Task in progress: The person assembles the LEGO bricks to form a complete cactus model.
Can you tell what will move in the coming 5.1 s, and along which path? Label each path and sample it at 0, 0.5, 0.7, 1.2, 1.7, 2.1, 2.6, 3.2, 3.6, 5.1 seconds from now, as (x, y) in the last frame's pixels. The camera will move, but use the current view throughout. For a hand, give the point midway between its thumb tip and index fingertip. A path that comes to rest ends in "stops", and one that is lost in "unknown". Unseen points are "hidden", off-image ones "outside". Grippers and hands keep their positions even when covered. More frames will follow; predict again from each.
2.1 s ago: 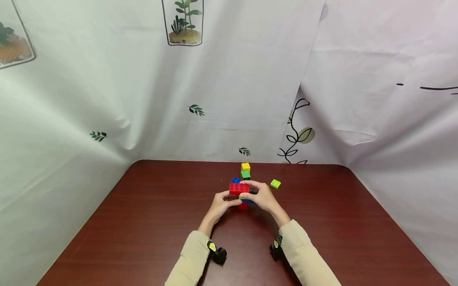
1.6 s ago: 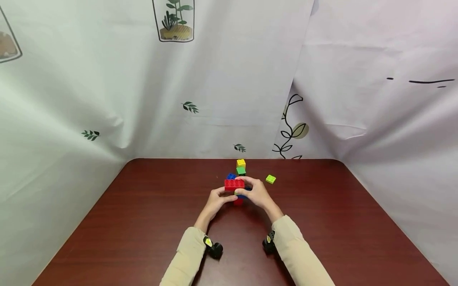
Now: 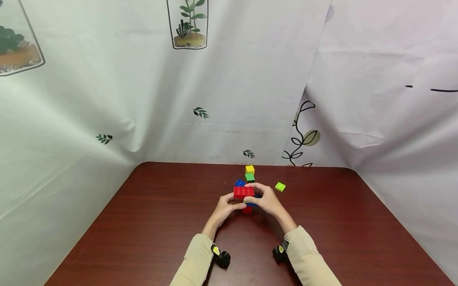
left hand: (243, 201) (242, 201) (242, 201) (231, 195) (231, 186) (233, 187) (236, 186) (233, 184) stops

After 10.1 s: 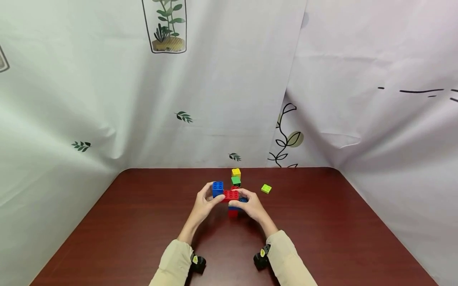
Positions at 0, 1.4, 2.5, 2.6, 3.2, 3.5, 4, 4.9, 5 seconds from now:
right hand: (227, 199) (232, 193) (266, 187) (266, 187) (266, 188) (266, 190) (266, 191) (270, 191) (271, 191)

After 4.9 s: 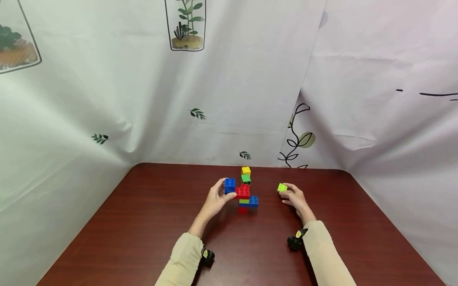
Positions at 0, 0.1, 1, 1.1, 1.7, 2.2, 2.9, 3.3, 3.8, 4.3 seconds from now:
lime green flat LEGO brick: (282, 188) (282, 188) (270, 192) (269, 192) (261, 196) stops
right hand: (281, 190) (281, 190) (270, 191) (268, 191) (257, 194) (256, 195) (255, 196) stops

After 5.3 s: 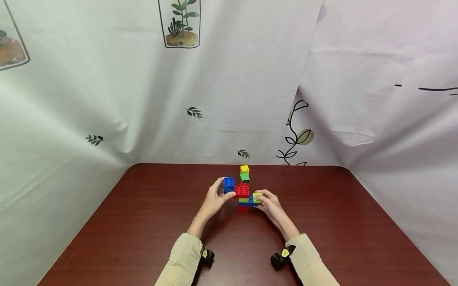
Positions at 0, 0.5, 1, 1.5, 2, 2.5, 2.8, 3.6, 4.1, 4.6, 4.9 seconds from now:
right hand: (252, 196) (247, 196) (244, 196) (248, 189) (252, 188) (250, 186) (249, 181) (243, 176) (243, 176) (245, 178) (248, 178)

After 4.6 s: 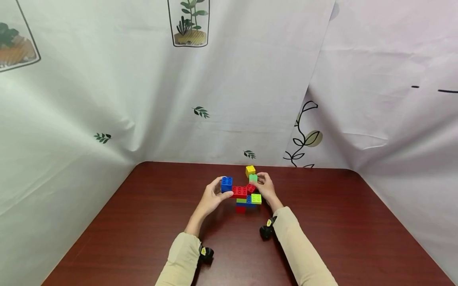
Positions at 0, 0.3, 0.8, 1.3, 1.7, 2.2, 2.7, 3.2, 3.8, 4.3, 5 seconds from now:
green square LEGO brick: (253, 179) (255, 180) (262, 178) (260, 179) (261, 184) (262, 188) (262, 189) (262, 191) stops
right hand: (251, 179) (254, 179) (259, 177) (258, 177) (258, 179) (256, 185) stops

